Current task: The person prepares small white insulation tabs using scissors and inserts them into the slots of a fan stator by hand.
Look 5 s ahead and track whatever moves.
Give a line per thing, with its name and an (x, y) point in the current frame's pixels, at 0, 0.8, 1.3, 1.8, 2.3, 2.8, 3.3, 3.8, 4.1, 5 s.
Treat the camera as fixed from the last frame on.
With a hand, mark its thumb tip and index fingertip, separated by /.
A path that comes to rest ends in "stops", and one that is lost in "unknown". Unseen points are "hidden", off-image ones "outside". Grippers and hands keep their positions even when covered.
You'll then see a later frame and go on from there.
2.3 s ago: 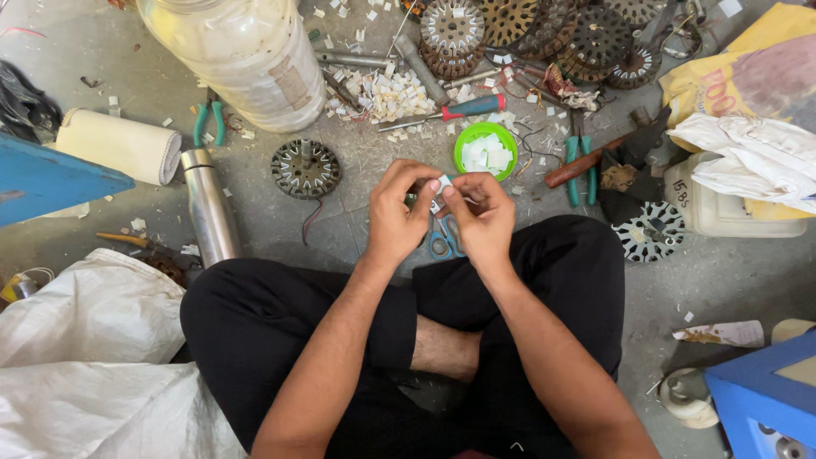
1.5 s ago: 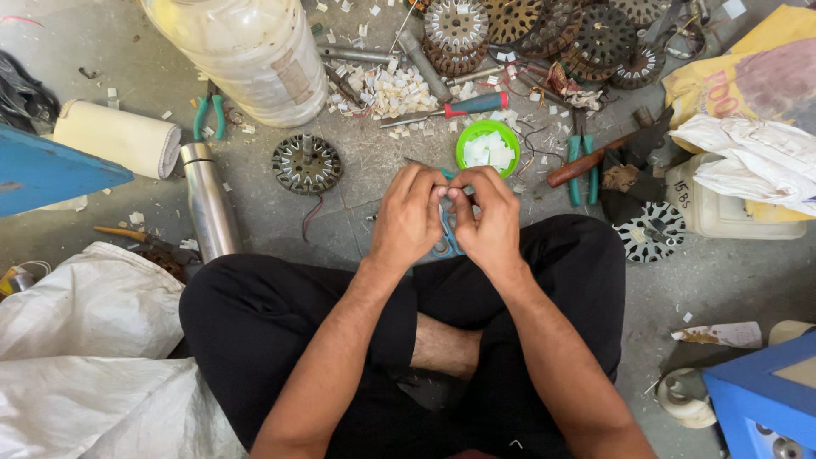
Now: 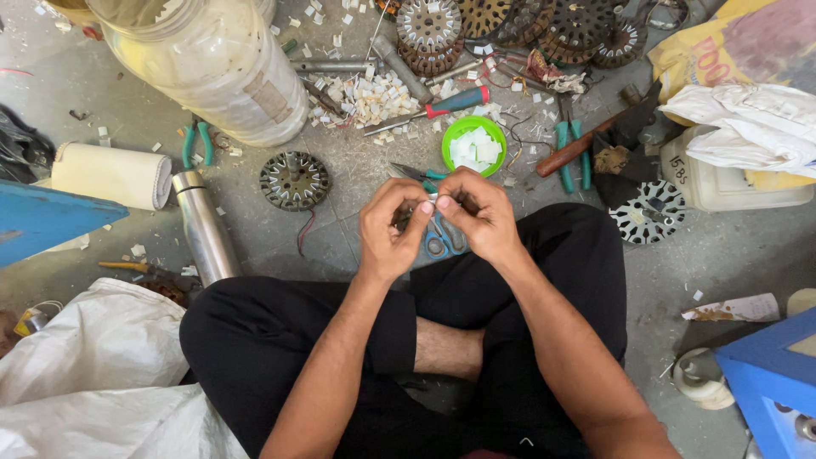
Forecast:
dark fan stator with white slot liners: (404, 217) (404, 217) (392, 237) (397, 226) (400, 223) (397, 224) (406, 226) stops
small white insulation tab: (432, 200) (418, 208) (394, 219) (388, 223) (398, 220) hidden hidden hidden hidden hidden
small white insulation tab: hidden hidden hidden hidden hidden hidden (470, 164) (449, 170) (436, 187) (427, 189)
left hand: (428, 202)/(424, 200) (412, 212)/(407, 206) (390, 209)/(372, 217) (380, 213)/(379, 211) (380, 211)/(378, 207) (386, 214)/(371, 213) (388, 211)/(378, 199) (411, 199)/(403, 181) (427, 196)/(427, 179) (425, 193)/(421, 193)
right hand: (438, 201)/(443, 202) (429, 206)/(425, 196) (398, 223)/(397, 210) (395, 224)/(392, 218) (405, 221)/(405, 215) (441, 185)/(441, 176) (467, 175)/(468, 158) (451, 163)/(449, 155) (446, 186)/(444, 175) (433, 185)/(437, 183)

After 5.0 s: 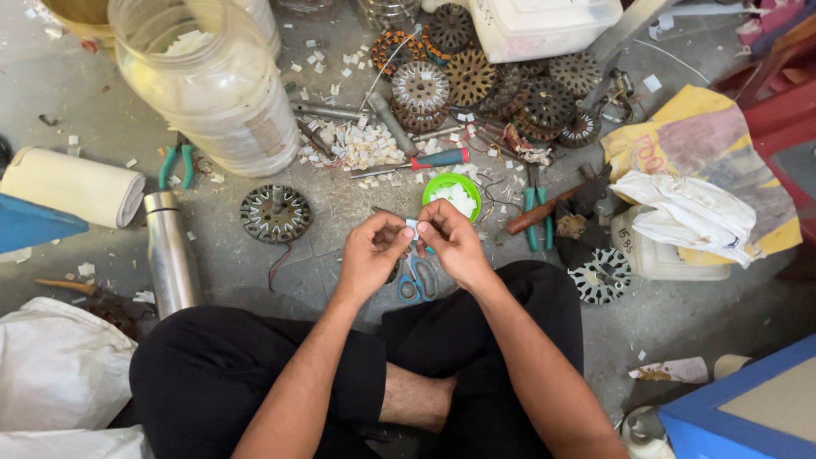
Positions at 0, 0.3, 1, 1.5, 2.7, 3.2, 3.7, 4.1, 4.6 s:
blue-handled scissors: (413, 272) (413, 272) (416, 253) (407, 286) stops
small white insulation tab: (412, 228) (410, 228) (371, 206) (351, 213) (349, 218) stops
left hand: (411, 232)/(406, 232) (413, 234)/(405, 236) (373, 209)/(364, 209) (351, 221)/(346, 203) (349, 223)/(345, 208) stops
right hand: (417, 226)/(421, 224) (420, 227)/(424, 222) (418, 282)/(433, 264) (425, 338)/(404, 323) (419, 339)/(413, 323) stops

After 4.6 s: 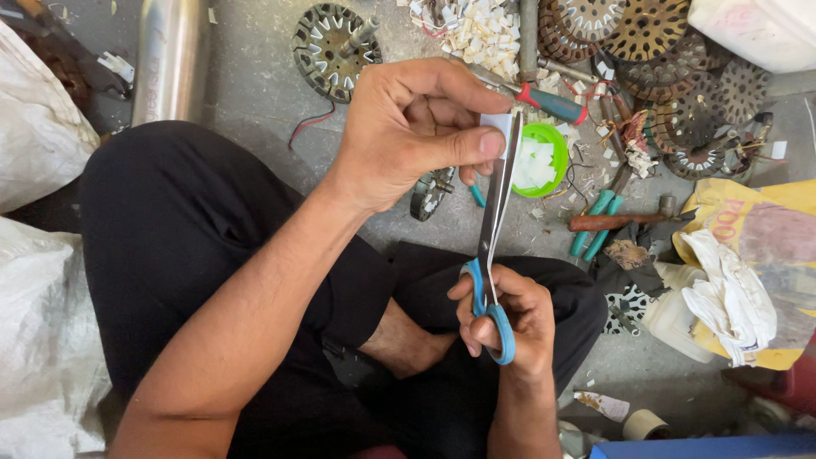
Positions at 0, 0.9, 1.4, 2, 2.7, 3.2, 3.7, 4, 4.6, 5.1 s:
blue-handled scissors: (490, 249) (490, 249) (491, 249) (494, 249) (493, 251) (556, 230) (493, 249) stops
left hand: (492, 139)/(496, 115) (494, 141)/(497, 120) (493, 143)/(497, 119) (493, 140)/(494, 118) (489, 142)/(494, 121) (498, 129)/(487, 100) (493, 139)/(497, 114) (494, 139)/(495, 113) (494, 135)/(489, 122) (492, 138)/(491, 118)
right hand: (476, 326)/(458, 291) (479, 332)/(459, 291) (479, 330)/(460, 290) (486, 330)/(466, 295) (486, 331)/(468, 299) (564, 300)/(504, 246) (488, 330)/(456, 283) (478, 326)/(454, 283) (475, 320)/(455, 281) (478, 324)/(459, 290)

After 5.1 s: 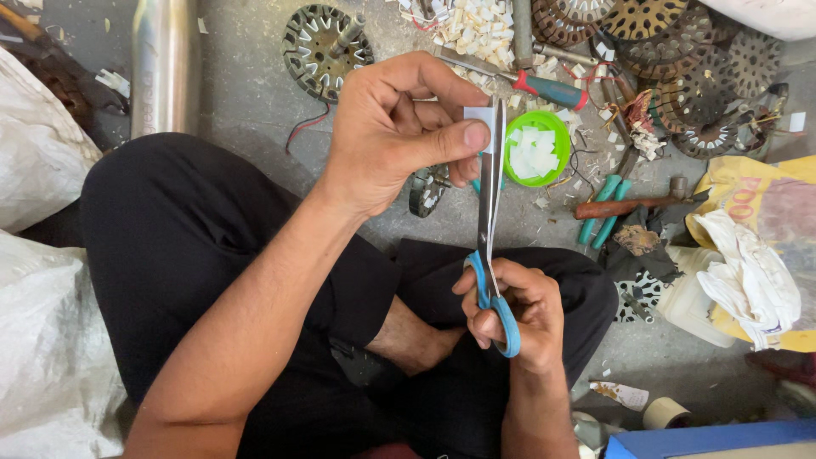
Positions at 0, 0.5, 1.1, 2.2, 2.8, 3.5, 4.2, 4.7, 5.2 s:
blue-handled scissors: (487, 237) (489, 236) (487, 222) (477, 207) stops
small white insulation tab: (479, 126) (479, 127) (460, 118) (493, 170) (524, 167) (520, 186) (544, 201) (531, 187) (526, 192)
left hand: (474, 131)/(472, 110) (473, 133)/(472, 116) (458, 125)/(462, 96) (492, 156)/(493, 149) (525, 169)/(518, 162) (519, 186)/(525, 176) (535, 197)/(541, 187) (523, 186)/(527, 178) (519, 196)/(521, 183)
right hand: (479, 320)/(462, 286) (481, 319)/(464, 286) (464, 286)/(462, 260) (509, 161)/(512, 155) (520, 181)/(520, 176) (516, 193)/(530, 179) (545, 206)/(554, 203) (534, 191)/(540, 187) (524, 202)/(529, 191)

